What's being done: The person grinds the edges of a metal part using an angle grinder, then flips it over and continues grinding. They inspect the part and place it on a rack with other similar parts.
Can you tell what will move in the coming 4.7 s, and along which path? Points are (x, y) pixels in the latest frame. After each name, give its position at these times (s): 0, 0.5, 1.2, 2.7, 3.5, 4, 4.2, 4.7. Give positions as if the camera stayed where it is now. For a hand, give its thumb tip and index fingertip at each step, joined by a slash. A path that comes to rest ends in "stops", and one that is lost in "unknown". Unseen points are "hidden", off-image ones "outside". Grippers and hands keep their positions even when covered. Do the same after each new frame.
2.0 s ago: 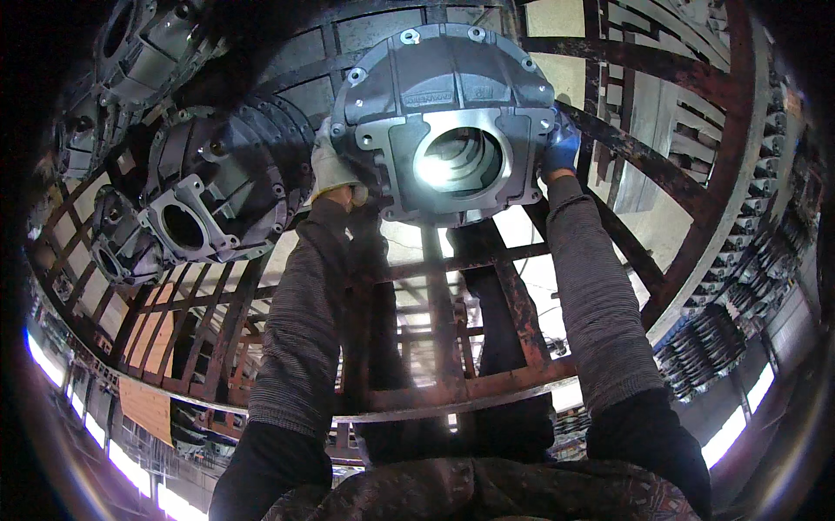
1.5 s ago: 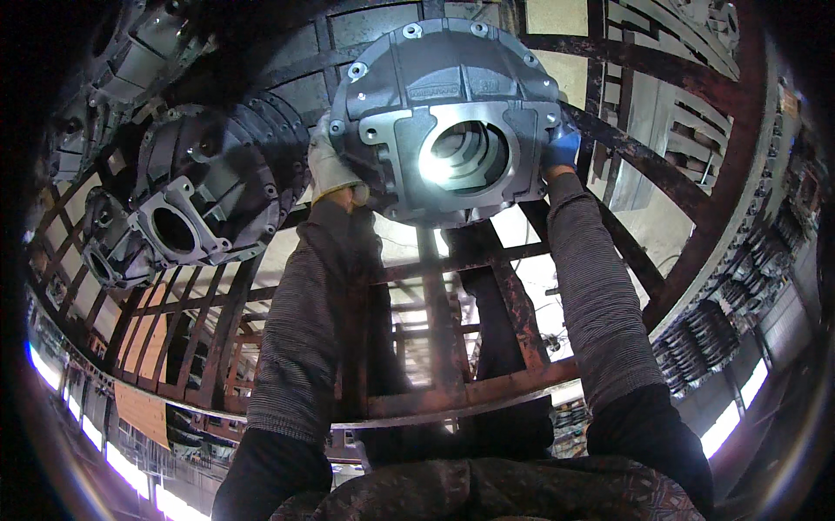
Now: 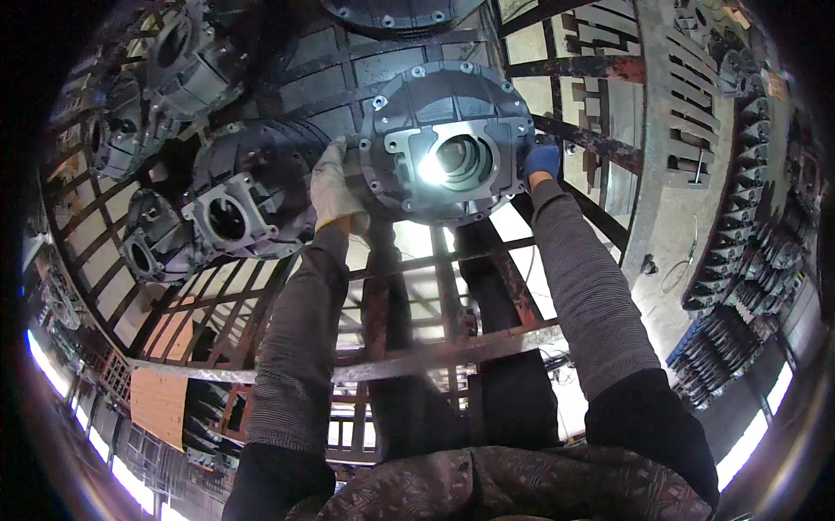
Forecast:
left hand: (342, 146)/(354, 143) (354, 323)/(343, 306) (351, 339)/(345, 333) (356, 337)/(348, 327) (352, 335)/(339, 341) (352, 343)/(338, 347) (352, 348)/(339, 351) (357, 348)/(345, 350)
right hand: (527, 131)/(530, 132) (440, 175)/(452, 164) (425, 178)/(430, 178) (421, 181)/(432, 175) (421, 188)/(429, 183) (414, 190)/(429, 185) (415, 191)/(430, 186) (397, 191)/(425, 177)

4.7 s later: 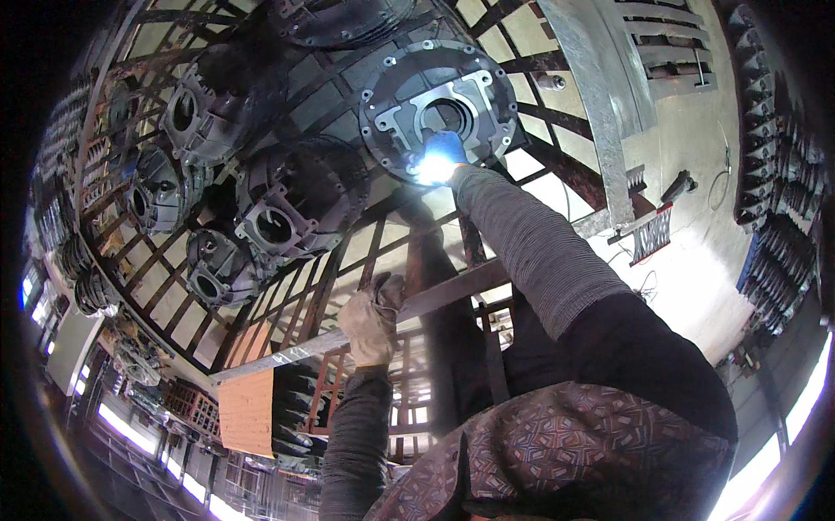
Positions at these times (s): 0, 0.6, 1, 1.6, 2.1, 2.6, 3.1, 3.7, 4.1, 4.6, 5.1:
gray cast metal housing: (438, 113) (437, 113) (437, 111) (442, 111) (403, 183) (678, 343) (678, 249) (634, 130) (615, 83) (620, 83) (622, 71)
left hand: (394, 295)/(386, 301) (392, 291)/(385, 289) (386, 292)/(382, 285) (391, 295)/(385, 298) (389, 288)/(387, 294) (391, 282)/(391, 272) (510, 180)/(481, 158) (614, 104)/(604, 82) (604, 113)/(596, 94) (615, 110)/(609, 94) (641, 128)/(636, 110)
right hand: (407, 164)/(429, 146) (424, 159)/(437, 151) (417, 112)/(425, 124) (433, 99)/(445, 90) (461, 184)/(459, 152) (744, 368)/(727, 360) (706, 249)/(699, 236) (654, 119)/(649, 115) (618, 79)/(618, 78) (621, 85)/(619, 80) (664, 71)/(650, 52)

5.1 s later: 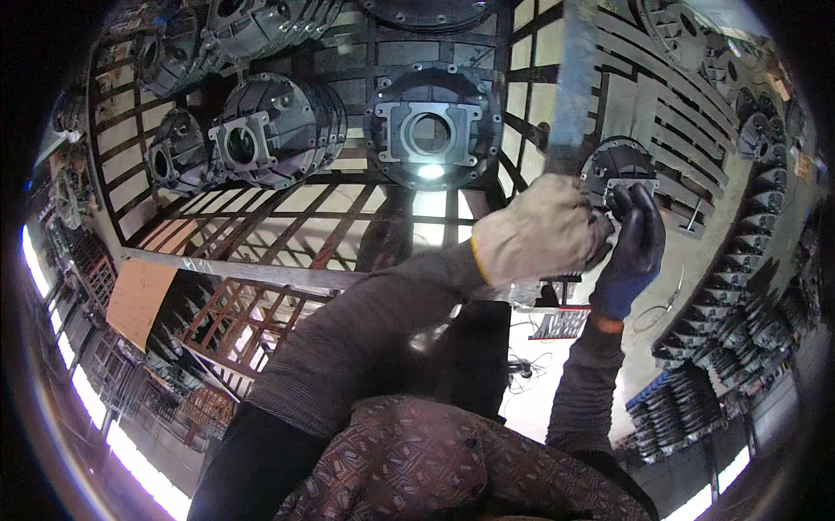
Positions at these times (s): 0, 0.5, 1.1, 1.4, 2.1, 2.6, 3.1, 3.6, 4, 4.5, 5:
gray cast metal housing: (433, 128) (433, 128) (434, 125) (442, 142) (297, 164) (487, 250) (502, 261) (500, 259) (502, 258) (503, 269) (504, 276)
left hand: (579, 240)/(585, 223) (395, 133)/(387, 119) (365, 148)/(371, 147) (369, 148)/(361, 139) (240, 267)/(246, 258) (392, 260)/(400, 263) (417, 264)/(417, 258) (379, 214)/(395, 205) (434, 164)/(432, 158) (433, 170)/(432, 161) (460, 146)/(462, 135)
right hand: (635, 207)/(635, 185) (453, 146)/(460, 142) (445, 115)/(417, 110) (469, 142)/(470, 137) (279, 254)/(327, 204) (447, 312)/(481, 278) (489, 299)/(511, 284) (469, 295)/(496, 279) (470, 322)/(497, 313) (447, 330)/(497, 336) (444, 340)/(512, 330)

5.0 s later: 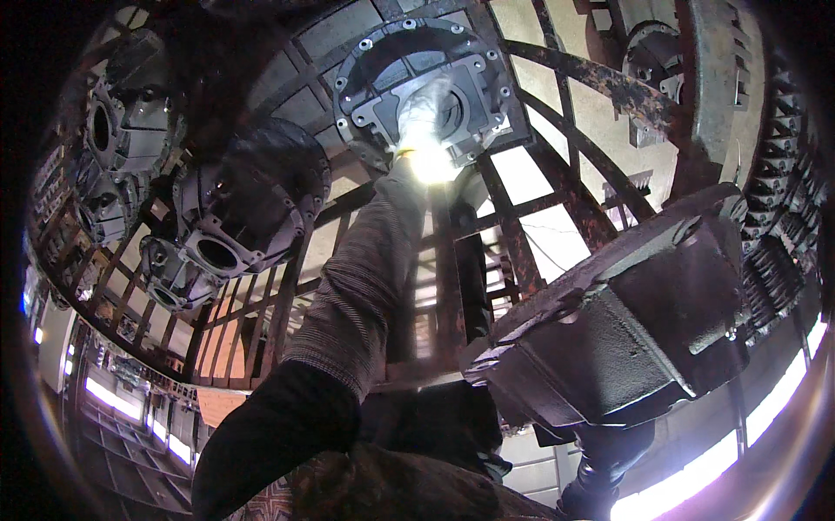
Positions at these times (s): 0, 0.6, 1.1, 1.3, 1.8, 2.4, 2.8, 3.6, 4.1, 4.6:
gray cast metal housing: (616, 317) (615, 311) (612, 312) (611, 313) (616, 327) (615, 317) (613, 305) (641, 343) (603, 285) (502, 362)
left hand: (471, 114)/(466, 97) (414, 134)/(414, 131) (410, 143)/(411, 134) (410, 142)/(412, 132) (404, 144)/(401, 138) (435, 158)/(426, 152) (440, 166)/(440, 152) (461, 319)/(475, 275) (469, 313)/(477, 274) (298, 290)/(310, 256)
right hand: (557, 407)/(638, 391) (568, 417)/(621, 398) (568, 413)/(634, 390) (571, 414)/(634, 389) (567, 414)/(632, 386) (574, 413)/(634, 391) (584, 390)/(610, 361) (581, 392)/(602, 343) (677, 183)/(680, 156) (674, 273)/(677, 241)

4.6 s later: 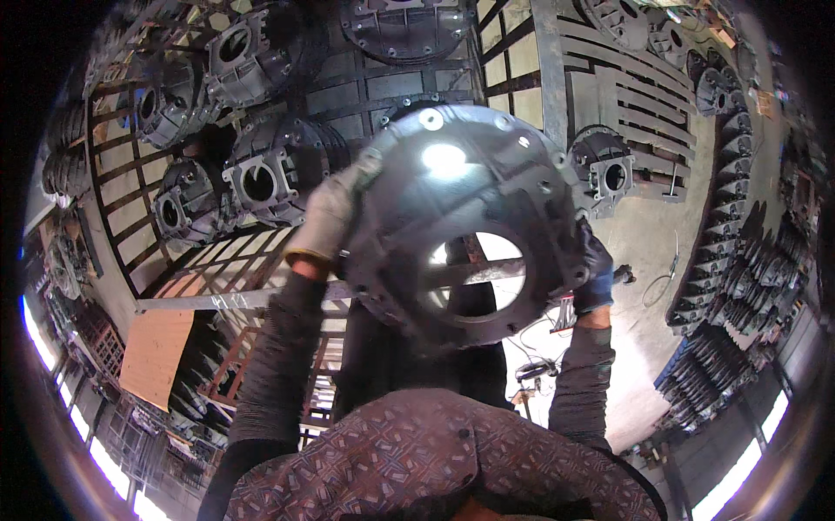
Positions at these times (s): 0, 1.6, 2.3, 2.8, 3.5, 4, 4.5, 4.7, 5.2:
gray cast metal housing: (459, 228) (430, 146) stops
left hand: (352, 181)/(365, 170) (411, 99)/(402, 99) (378, 144)/(379, 132) (374, 150)/(375, 139) (367, 148)/(373, 138) (325, 152)/(343, 140) (594, 334)/(609, 285) (642, 365)/(661, 334) (558, 221)/(557, 218)
right hand: (572, 242)/(571, 221) (488, 169)/(479, 168) (494, 143)/(487, 155) (497, 150)/(491, 155) (498, 156)/(491, 161) (439, 200)/(439, 191) (563, 328)/(563, 315) (589, 313)/(588, 304) (623, 239)/(619, 242)

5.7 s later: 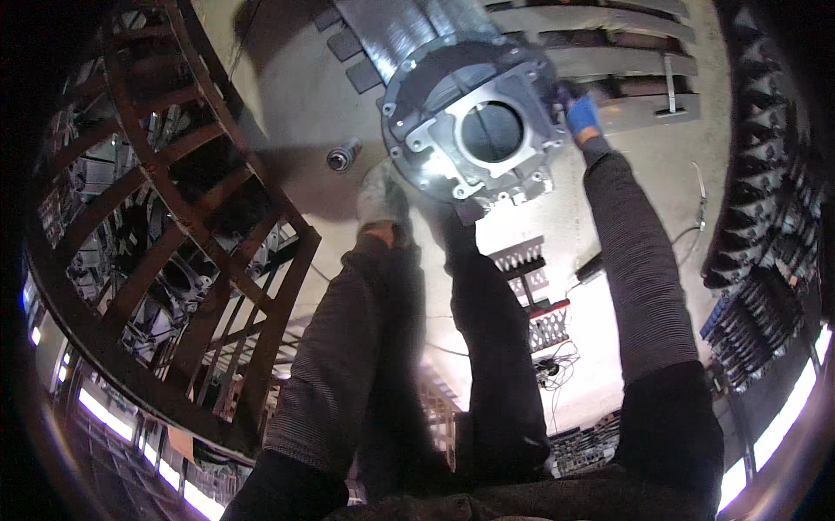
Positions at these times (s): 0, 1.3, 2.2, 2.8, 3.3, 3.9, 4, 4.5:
gray cast metal housing: (474, 124) outside (144, 331) (190, 272) (195, 253) (200, 240) stops
left hand: (399, 173)/(392, 160) outside/(199, 506) (122, 326)/(126, 317) (152, 278)/(160, 266) (166, 259)/(178, 252) (174, 256)/(179, 248) (172, 254)/(180, 246) (164, 264)/(169, 256)
right hand: (554, 86)/(555, 84) (453, 508)/(470, 422) (154, 269)/(170, 266) (258, 206)/(269, 211) (251, 190)/(257, 188) (264, 173)/(272, 164) (263, 171)/(271, 164) (275, 189)/(286, 182)

